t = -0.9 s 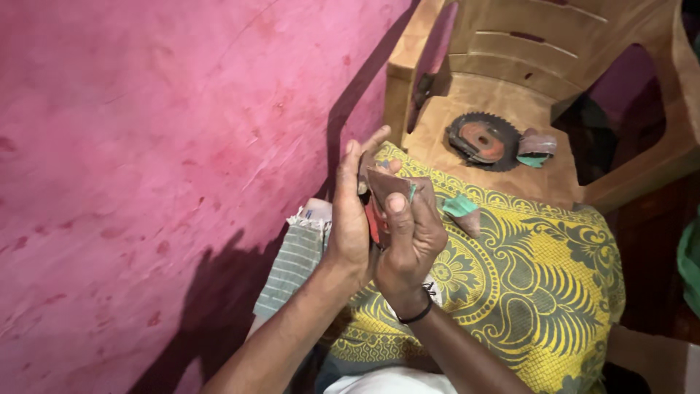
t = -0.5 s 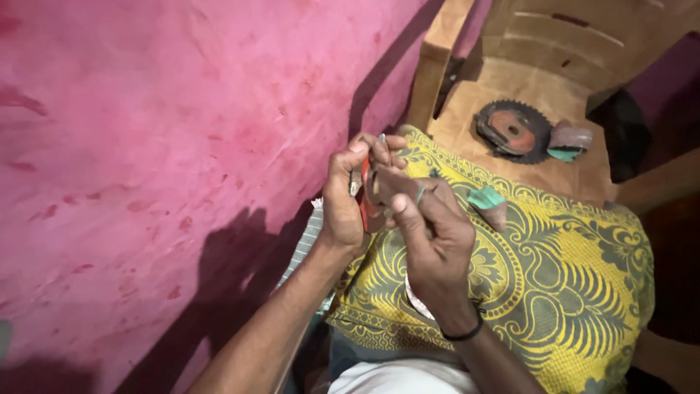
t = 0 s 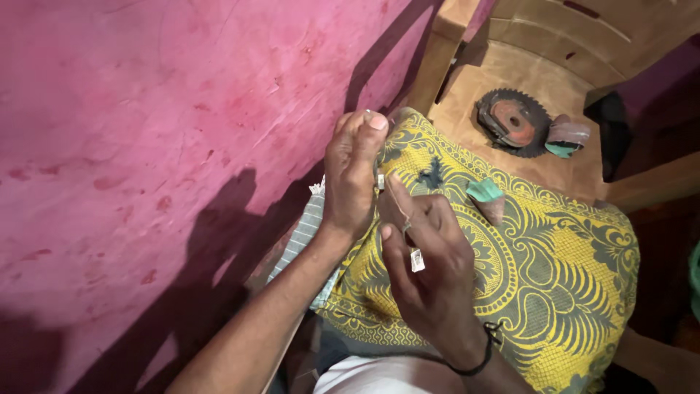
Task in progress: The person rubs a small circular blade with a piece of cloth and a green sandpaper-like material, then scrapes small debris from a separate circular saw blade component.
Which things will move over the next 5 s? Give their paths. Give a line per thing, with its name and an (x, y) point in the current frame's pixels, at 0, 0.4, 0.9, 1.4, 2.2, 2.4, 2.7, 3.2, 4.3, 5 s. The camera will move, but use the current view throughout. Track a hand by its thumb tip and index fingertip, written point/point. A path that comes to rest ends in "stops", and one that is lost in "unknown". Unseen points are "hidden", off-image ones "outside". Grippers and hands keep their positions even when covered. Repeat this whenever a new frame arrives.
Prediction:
small red circular cutter blade: (377, 175) (382, 181) (383, 179) (385, 181) (390, 185) (384, 184) (386, 189) (388, 191) (386, 187) (361, 176)
flat brown sandpaper piece with green backing: (394, 208) (392, 212) (387, 213) (393, 209) (392, 213) (387, 202) (390, 213) (390, 210) (390, 219) (447, 213)
left hand: (376, 120)/(384, 143) (381, 126)/(384, 139) (377, 127)/(384, 141) (379, 131)/(389, 136) (386, 131)/(384, 151) (383, 137)/(384, 151) (385, 135)/(383, 152) (389, 141)/(384, 159) (385, 135)/(387, 141) (331, 138)/(363, 152)
right hand: (387, 227)/(389, 179) (389, 220)/(389, 182) (383, 218)/(378, 175) (398, 223)/(399, 182) (391, 215)/(391, 174) (393, 224)/(394, 185) (390, 222)/(390, 180) (394, 226)/(394, 184) (383, 231)/(382, 185) (464, 216)/(448, 192)

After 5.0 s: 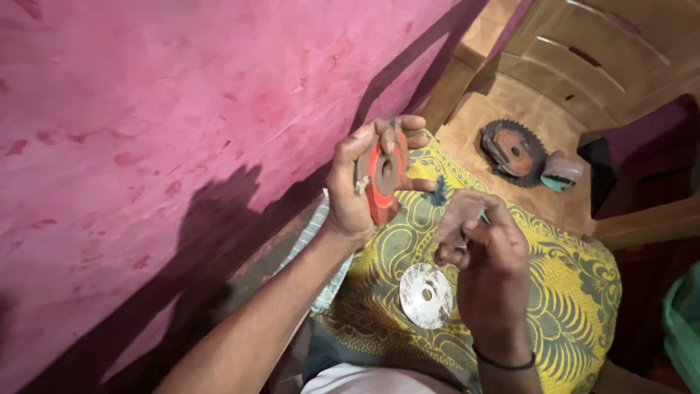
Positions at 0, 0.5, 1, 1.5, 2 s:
small red circular cutter blade: (385, 172) (406, 155) (413, 164) (407, 155) (415, 150)
flat brown sandpaper piece with green backing: (458, 220) (431, 225) (432, 223) (438, 217) (444, 219)
left hand: (362, 131)/(390, 149) (412, 166)/(409, 175) (432, 175)/(415, 174) (423, 169)/(409, 175) (436, 164)/(421, 165)
right hand: (475, 225)/(461, 201) (447, 216)/(430, 217) (436, 195)/(422, 230) (427, 191)/(423, 222) (444, 187)/(439, 210)

